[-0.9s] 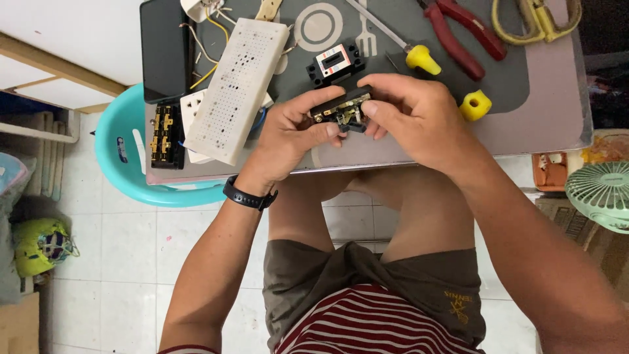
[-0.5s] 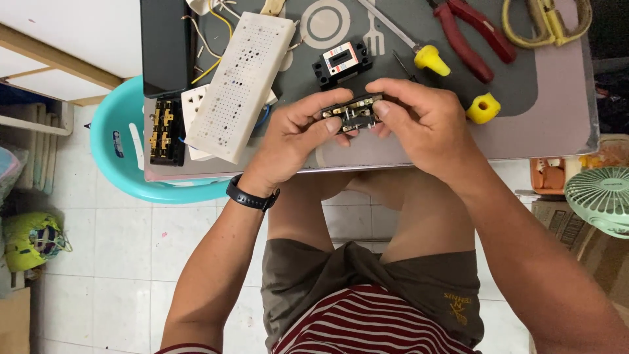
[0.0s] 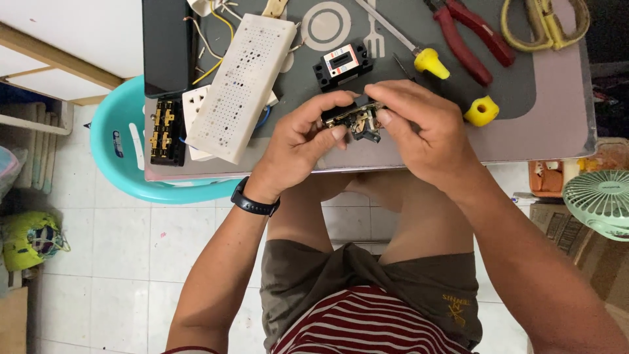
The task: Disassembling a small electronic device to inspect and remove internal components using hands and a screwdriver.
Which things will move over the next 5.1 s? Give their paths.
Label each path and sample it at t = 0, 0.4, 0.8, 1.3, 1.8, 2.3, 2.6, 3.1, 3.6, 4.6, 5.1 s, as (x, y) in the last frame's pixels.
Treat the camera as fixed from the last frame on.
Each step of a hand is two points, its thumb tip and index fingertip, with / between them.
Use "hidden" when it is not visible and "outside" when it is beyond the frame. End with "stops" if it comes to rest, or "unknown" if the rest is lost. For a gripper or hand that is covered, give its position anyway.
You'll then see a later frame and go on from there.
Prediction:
black circuit breaker cover with white label: (343, 64) (343, 64) (343, 64) (343, 64) (343, 64) (345, 63) (344, 65) (358, 109) (355, 110) (338, 111) (336, 112)
left hand: (344, 129)/(352, 93) (338, 128)/(346, 96) (338, 132)/(347, 104) (336, 127)/(347, 99) (345, 136)/(347, 100) (341, 83)/(344, 43) (335, 93)/(343, 33) (353, 125)/(368, 86) (348, 126)/(364, 93) (323, 130)/(336, 94) (321, 133)/(335, 93)
right hand: (381, 107)/(370, 82) (383, 111)/(378, 73) (382, 107)/(377, 90) (387, 105)/(377, 92) (377, 106)/(369, 96) (392, 110)/(385, 98) (368, 135)/(386, 94) (368, 139)/(381, 104) (371, 135)/(375, 106) (365, 129)/(362, 106) (366, 131)/(362, 105)

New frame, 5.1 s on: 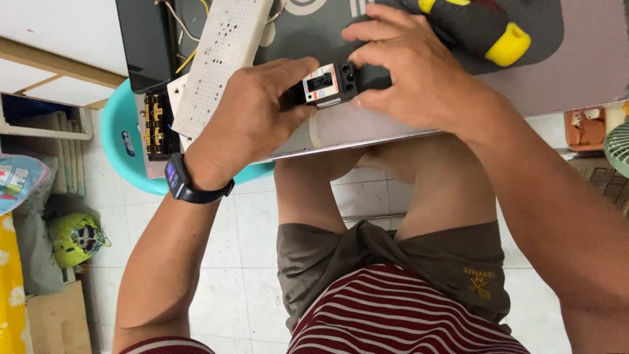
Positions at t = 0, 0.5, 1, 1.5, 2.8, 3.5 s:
black circuit breaker base with metal mechanism: (331, 103) (337, 84) (344, 59) (355, 85) (333, 113) (356, 118)
black circuit breaker cover with white label: (323, 85) (317, 67) (333, 83) (349, 113) (345, 94) (352, 90)
left hand: (310, 110)/(318, 62) (315, 92)/(302, 41) (324, 107)/(318, 21) (334, 132)/(334, 83) (317, 60)/(329, 96) (352, 139)/(335, 62)
right hand: (361, 101)/(354, 72) (352, 74)/(359, 33) (355, 96)/(360, 52) (385, 113)/(368, 79) (325, 114)/(347, 51) (353, 122)/(361, 56)

